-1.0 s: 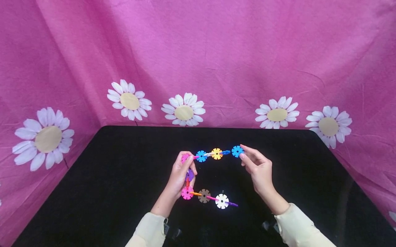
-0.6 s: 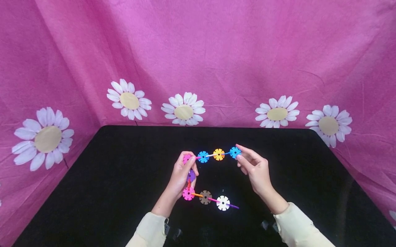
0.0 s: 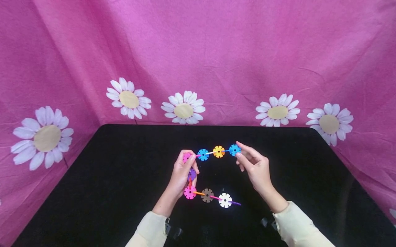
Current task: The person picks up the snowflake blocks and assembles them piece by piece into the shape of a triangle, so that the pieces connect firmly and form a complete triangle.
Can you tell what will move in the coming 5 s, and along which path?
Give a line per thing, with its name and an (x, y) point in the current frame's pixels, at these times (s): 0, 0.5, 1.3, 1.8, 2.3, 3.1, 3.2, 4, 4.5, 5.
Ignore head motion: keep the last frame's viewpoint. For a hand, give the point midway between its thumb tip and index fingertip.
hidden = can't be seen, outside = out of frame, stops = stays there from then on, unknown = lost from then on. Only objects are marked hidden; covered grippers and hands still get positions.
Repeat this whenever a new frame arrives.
multicolored snowflake block assembly: (201, 175) (197, 170) (190, 160) (197, 160) (205, 160) (212, 166) (212, 166) (214, 175) (212, 177) (211, 178)
blue snowflake block: (235, 150) (228, 143) (202, 125) (214, 130) (219, 128) (212, 132) (213, 133) (209, 144) (208, 146) (206, 148)
left hand: (198, 155) (192, 151) (177, 147) (184, 149) (191, 150) (201, 154) (202, 152) (208, 158) stops
right hand: (237, 147) (241, 145) (225, 164) (228, 155) (234, 147) (231, 145) (230, 145) (221, 151) (219, 154) (216, 156)

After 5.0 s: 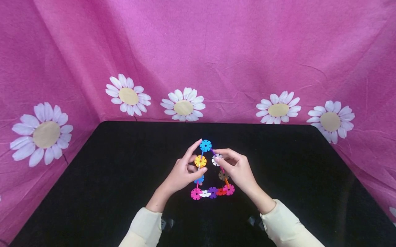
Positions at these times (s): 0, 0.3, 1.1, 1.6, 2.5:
right hand: (216, 154) (215, 155) (214, 158) (213, 158) (223, 166)

